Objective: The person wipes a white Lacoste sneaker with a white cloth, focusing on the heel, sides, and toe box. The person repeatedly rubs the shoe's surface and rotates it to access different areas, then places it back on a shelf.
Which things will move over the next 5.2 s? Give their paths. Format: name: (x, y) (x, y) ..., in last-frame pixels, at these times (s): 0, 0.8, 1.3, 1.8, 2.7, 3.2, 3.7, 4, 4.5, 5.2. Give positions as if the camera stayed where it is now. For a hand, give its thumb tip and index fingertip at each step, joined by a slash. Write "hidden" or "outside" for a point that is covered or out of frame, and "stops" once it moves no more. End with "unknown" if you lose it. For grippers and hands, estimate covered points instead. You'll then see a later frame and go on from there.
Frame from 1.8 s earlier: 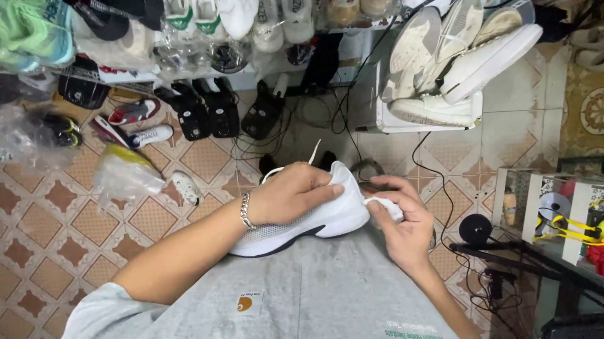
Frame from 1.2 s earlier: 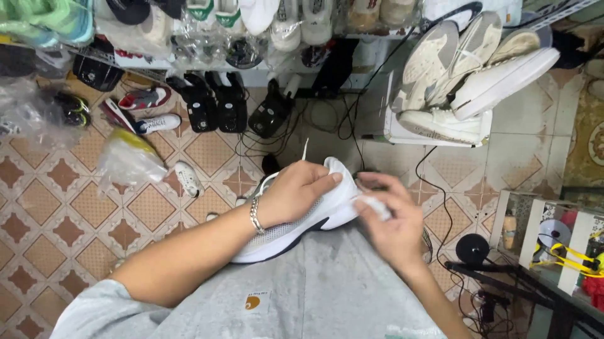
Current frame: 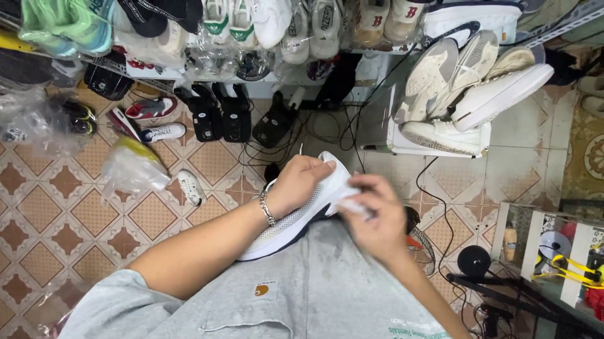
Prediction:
white Lacoste sneaker: (302, 215) (305, 213) (306, 214) (302, 210) (299, 212) (297, 212) (295, 213) (301, 212) (309, 223) (310, 225)
small white cloth: (354, 206) (355, 202) (371, 187) (346, 199) (337, 193) (322, 215) (314, 215) (394, 165) (375, 215) (380, 219)
left hand: (328, 165)/(326, 185) (333, 158)/(326, 181) (335, 158)/(329, 182) (331, 154)/(332, 172) (322, 158)/(329, 170) (323, 159)/(328, 172) (320, 160)/(325, 175) (324, 168)/(317, 188) (339, 200)/(301, 214) (340, 196)/(305, 213)
right hand: (336, 205)/(341, 201) (345, 193)/(348, 191) (348, 186)/(353, 182) (325, 197)/(330, 193) (318, 196)/(323, 195) (306, 210)/(313, 207) (306, 203)/(313, 206) (376, 162)/(384, 164) (357, 213)/(359, 209) (358, 216)/(359, 217)

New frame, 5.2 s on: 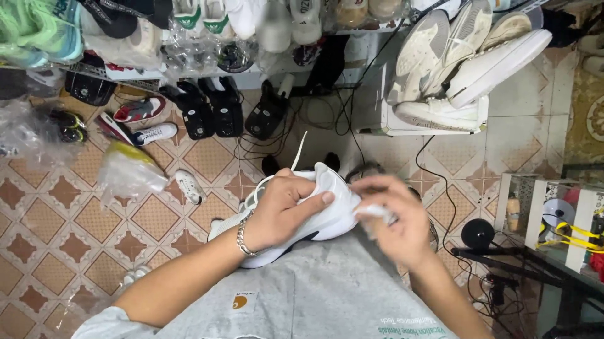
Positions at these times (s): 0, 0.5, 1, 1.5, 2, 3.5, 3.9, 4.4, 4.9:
white Lacoste sneaker: (304, 226) (303, 223) (302, 225) (300, 224) (294, 219) (352, 196) (350, 194) (334, 188) (325, 192)
small white cloth: (376, 213) (363, 222) (356, 230) (361, 225) (368, 202) (404, 184) (394, 204) (378, 236) (354, 251)
left hand: (332, 193)/(298, 213) (330, 193)/(298, 213) (326, 193)/(299, 214) (326, 191)/(301, 212) (329, 186)/(299, 207) (380, 150)/(357, 165) (379, 151)/(357, 161) (360, 157)/(336, 151) (344, 164)/(317, 155)
right hand: (352, 212)/(353, 213) (349, 215)/(350, 217) (349, 217)/(348, 219) (350, 213)/(350, 214) (348, 202)/(348, 201) (378, 176)/(381, 175) (370, 200)/(374, 196) (356, 232)/(360, 228) (346, 241)/(346, 238)

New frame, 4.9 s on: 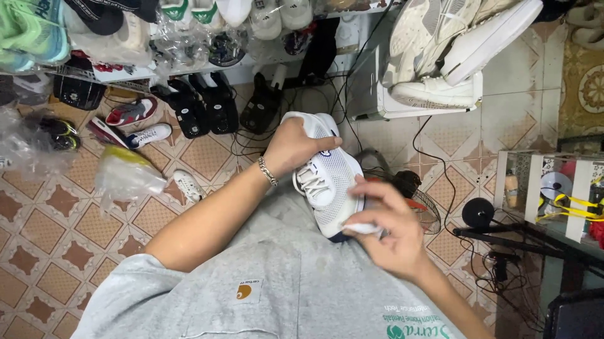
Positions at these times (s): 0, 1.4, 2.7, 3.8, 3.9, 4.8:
white Lacoste sneaker: (328, 175) (325, 176) (335, 175) (340, 169) (339, 172) (327, 175)
small white cloth: (362, 229) (356, 228) (381, 251) (383, 220) (378, 232) (363, 234)
left hand: (346, 145)/(318, 139) (338, 145)/(308, 136) (348, 139)/(316, 135) (360, 143)/(339, 137) (359, 145)/(342, 139) (339, 143)/(328, 140)
right hand: (354, 221)/(354, 217) (351, 219)/(349, 221) (372, 246)/(368, 245) (368, 214)/(366, 215) (366, 224)/(364, 225) (356, 224)/(351, 222)

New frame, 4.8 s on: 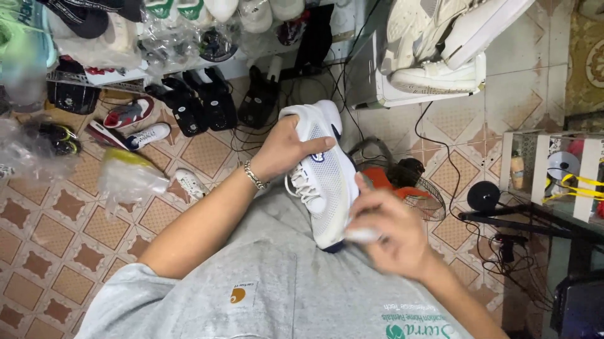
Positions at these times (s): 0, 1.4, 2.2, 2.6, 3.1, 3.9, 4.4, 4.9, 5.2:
white Lacoste sneaker: (324, 173) (284, 139) hidden hidden hidden (401, 196) (408, 206) (413, 207) (438, 205)
small white cloth: (362, 234) (371, 117) (376, 94) (461, 92) (487, 54) (392, 36) (382, 51) (398, 56) (411, 46)
small clear spray bottle: hidden outside outside outside outside (297, 9) (316, 8) (336, 15) outside
left hand: (335, 140)/(324, 137) (271, 114)/(257, 125) unknown
right hand: (355, 224)/(349, 223) (362, 112)/(363, 108) (383, 55)/(388, 70) (478, 72)/(466, 90) (512, 16)/(486, 21) (371, 32)/(386, 49) (354, 48)/(392, 38) (369, 46)/(410, 10) (381, 35)/(413, 9)

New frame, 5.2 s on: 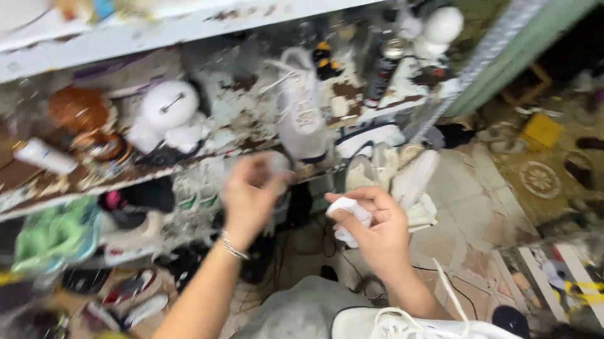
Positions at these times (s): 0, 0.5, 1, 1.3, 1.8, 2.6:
white Lacoste sneaker: (406, 326) outside outside (373, 294) (302, 280) (297, 293)
small white cloth: (349, 217) (337, 206) (310, 225) (299, 232) (366, 293) (339, 338)
right hand: (330, 214)/(344, 198) (334, 205)/(325, 188) (301, 218)/(297, 200) (326, 252)/(327, 247) (357, 292)/(367, 277) (326, 336)/(327, 331)

